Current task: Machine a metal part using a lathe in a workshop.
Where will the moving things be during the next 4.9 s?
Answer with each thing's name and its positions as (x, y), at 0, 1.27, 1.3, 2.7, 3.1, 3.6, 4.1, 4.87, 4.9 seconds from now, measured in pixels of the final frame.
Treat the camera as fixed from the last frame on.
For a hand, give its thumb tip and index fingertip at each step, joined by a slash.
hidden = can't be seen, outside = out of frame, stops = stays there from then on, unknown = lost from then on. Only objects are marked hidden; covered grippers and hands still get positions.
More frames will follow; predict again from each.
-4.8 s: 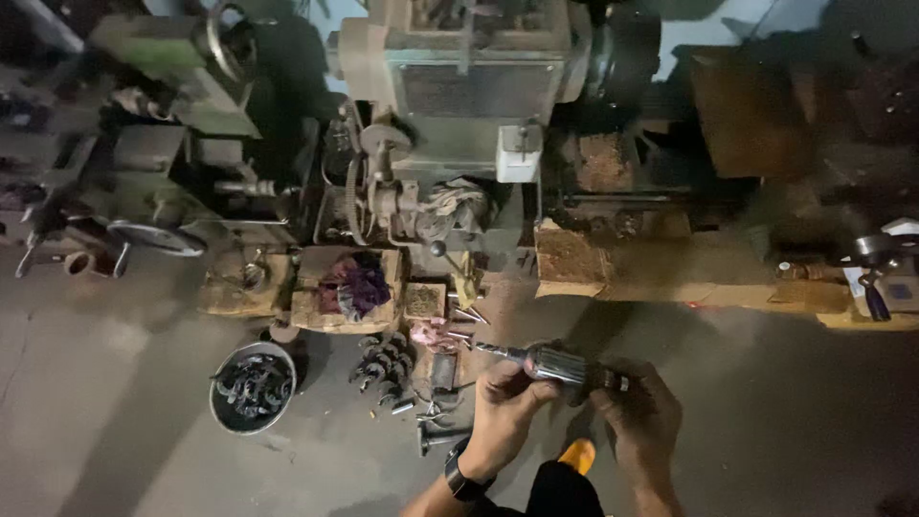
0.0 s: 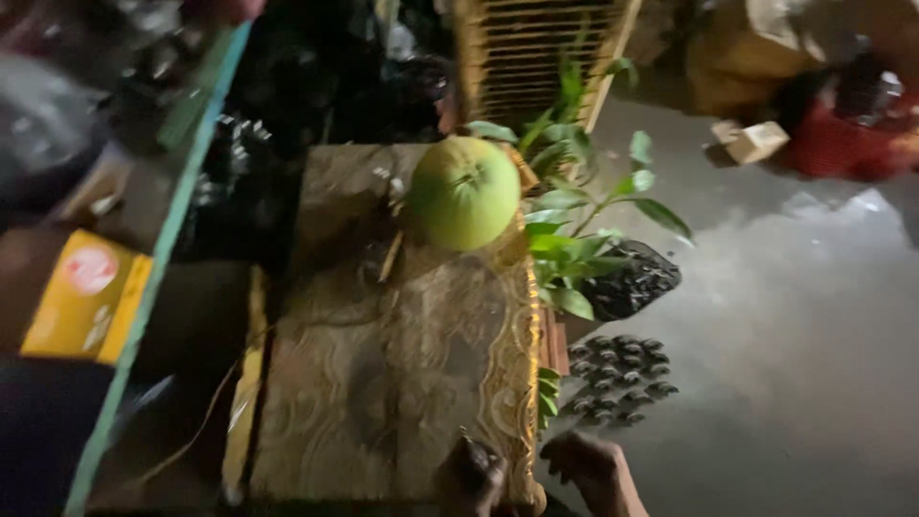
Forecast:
metal motor armature with shaft: hidden (317, 444) (315, 446) (312, 451) (417, 415) outside outside outside outside
right hand: (565, 456)/(551, 456) (357, 236)/(356, 230) (356, 237)/(354, 230) (391, 238)/(398, 238) (493, 377)/(495, 364) outside outside outside outside

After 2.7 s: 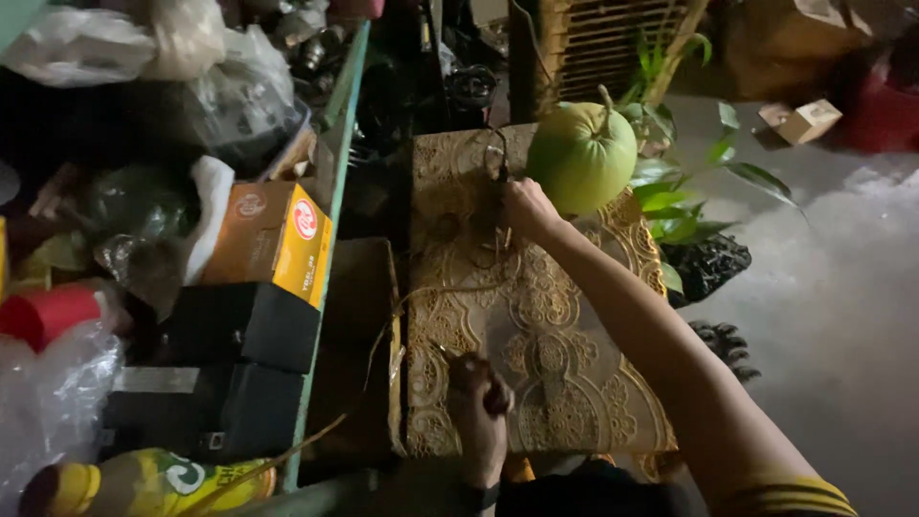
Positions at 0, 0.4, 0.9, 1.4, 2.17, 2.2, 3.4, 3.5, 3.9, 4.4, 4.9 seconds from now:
metal motor armature with shaft: (490, 389) (579, 355) outside outside outside outside outside outside hidden outside outside
left hand: (479, 362)/(493, 377) (585, 361)/(577, 336) outside outside outside outside outside outside outside unknown
right hand: (506, 209)/(511, 209) (653, 314)/(650, 303) outside outside outside outside outside outside unknown

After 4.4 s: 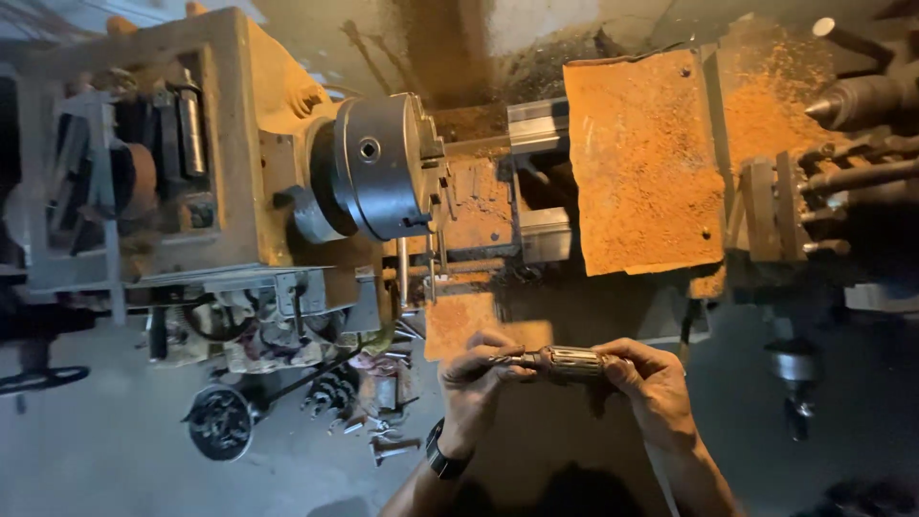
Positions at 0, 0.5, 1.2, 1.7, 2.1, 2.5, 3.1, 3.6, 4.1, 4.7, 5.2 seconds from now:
metal motor armature with shaft: (570, 362) (579, 344) (553, 347) (554, 349) (561, 351) (564, 357) (566, 357) (544, 339) (516, 330) (562, 303) (545, 283)
T-handle steel chuck key: (434, 256) (434, 256) (434, 256) (434, 256) (434, 256) (434, 256) (434, 256) (434, 256) (434, 256) (442, 270) (387, 317)
left hand: (523, 372)/(519, 358) (536, 350)/(538, 335) (520, 355)/(517, 346) (522, 360)/(519, 349) (525, 366)/(522, 347) (517, 366)/(519, 351) (516, 366)/(517, 350) (529, 349)/(528, 322) (502, 345)/(493, 323) (439, 275)/(441, 288) (406, 329)/(404, 333)
right hand: (611, 365)/(593, 357) (608, 344)/(584, 341) (582, 331)/(550, 353) (582, 334)/(554, 353) (591, 347)/(567, 345) (596, 373)/(582, 346) (604, 380)/(595, 344) (579, 346)/(568, 336) (541, 326)/(527, 317) (595, 306)/(576, 298) (577, 292)/(565, 283)

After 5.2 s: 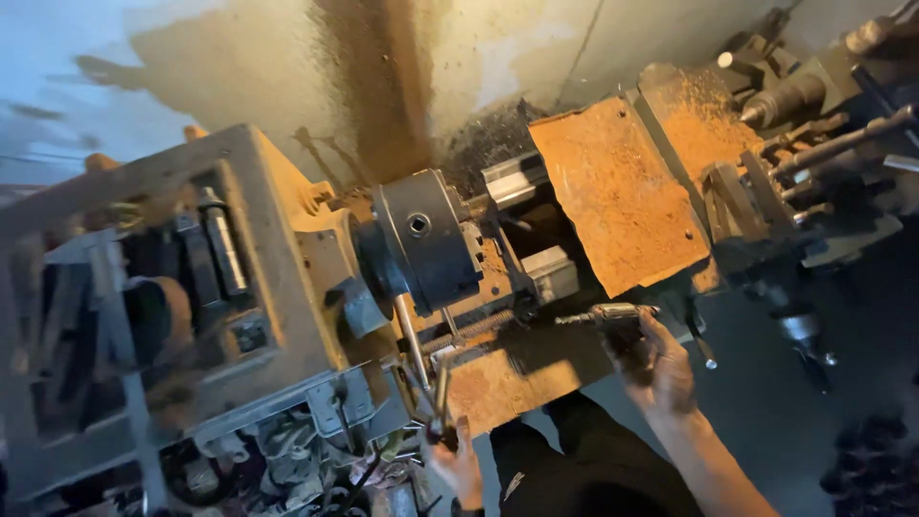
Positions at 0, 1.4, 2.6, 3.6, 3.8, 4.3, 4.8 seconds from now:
metal motor armature with shaft: (612, 314) (621, 273) (589, 284) (616, 352) (614, 364) (599, 394) (604, 403)
T-handle steel chuck key: (435, 405) (366, 226) (428, 196) stops
left hand: (455, 413)/(452, 419) (344, 236)/(343, 184) (460, 348)/(491, 309) (591, 394)/(571, 309) (668, 404)/(606, 338) (608, 415)/(588, 391) (618, 432)/(593, 410)
right hand: (648, 313)/(630, 309) (657, 275)/(637, 265) (621, 291)/(605, 273) (656, 360)/(631, 331) (656, 364)/(623, 338) (612, 379)/(586, 376) (619, 378)/(594, 377)

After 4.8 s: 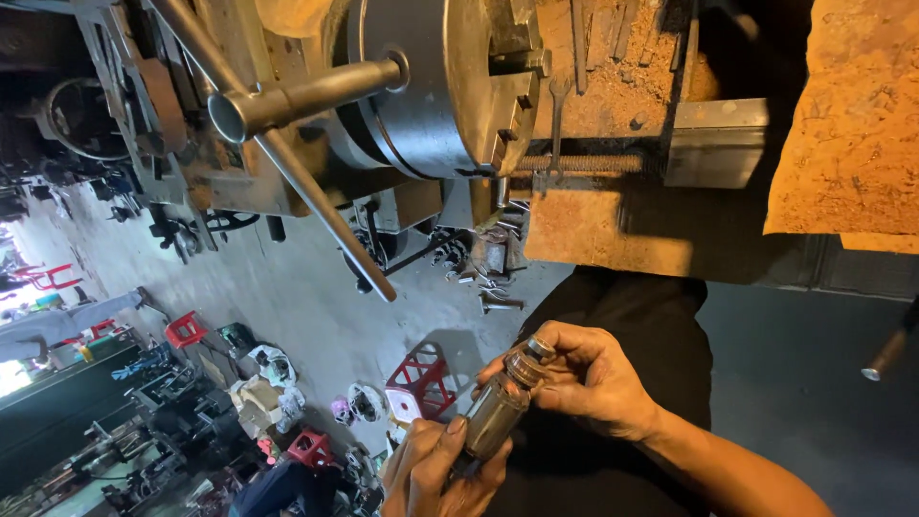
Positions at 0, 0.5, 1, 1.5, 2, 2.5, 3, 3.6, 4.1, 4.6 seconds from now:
metal motor armature with shaft: (497, 409) (496, 418) (493, 401) (630, 348) (637, 302) (639, 258) (639, 211) (638, 193) (675, 166) (668, 64)
T-handle steel chuck key: (270, 106) (270, 106) (270, 106) (268, 116) (233, 90) (324, 60) (297, 62) (324, 54) (373, 52) (248, 53)
left hand: (500, 435)/(454, 422) (499, 448)/(458, 421) (475, 427)/(467, 394) (377, 284)/(322, 219) (375, 235)/(400, 227) outside (291, 197)/(267, 155) outside outside (424, 187)/(417, 141)
right hand: (537, 399)/(528, 370) (543, 403)/(537, 379) (531, 416)/(516, 372) (673, 387)/(679, 338) (678, 348)/(694, 301) (651, 294)/(681, 256) (668, 243)/(693, 199) (681, 217)/(692, 170) (721, 194)/(724, 167) (714, 75)/(706, 51)

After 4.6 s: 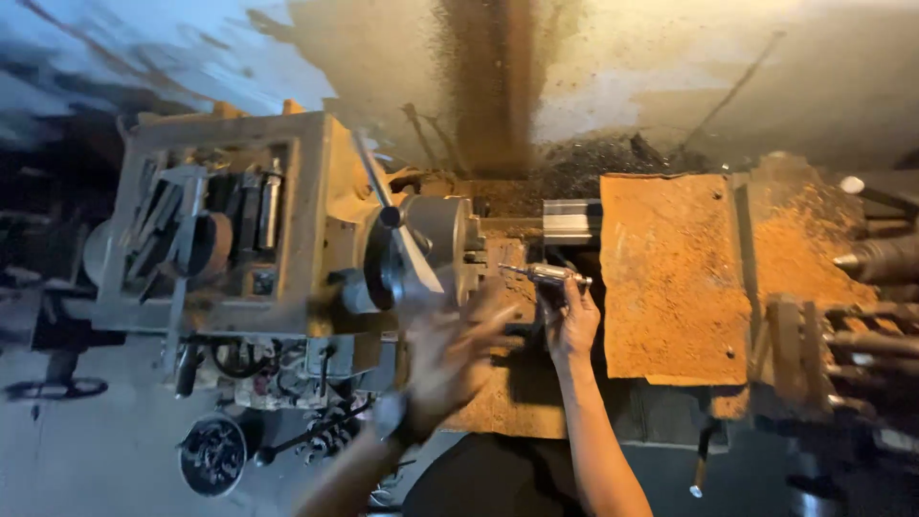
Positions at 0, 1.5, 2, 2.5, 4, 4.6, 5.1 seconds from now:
metal motor armature with shaft: (549, 274) (505, 261) (539, 267) (574, 316) (508, 415) (503, 429) (507, 397)
T-handle steel chuck key: (398, 225) (391, 240) (400, 239) (392, 237) (376, 240) stops
left hand: (457, 305)/(462, 278) (318, 148)/(329, 130) (324, 326)/(336, 317) (374, 332)/(361, 316) (479, 437)/(474, 416) (464, 461)/(466, 436) (453, 451)/(449, 423)
right hand: (571, 282)/(565, 271) (527, 263)/(523, 258) (561, 271)/(552, 264) (606, 328)/(592, 303) (533, 426)/(516, 400) (530, 427)/(505, 420) (539, 387)/(518, 396)

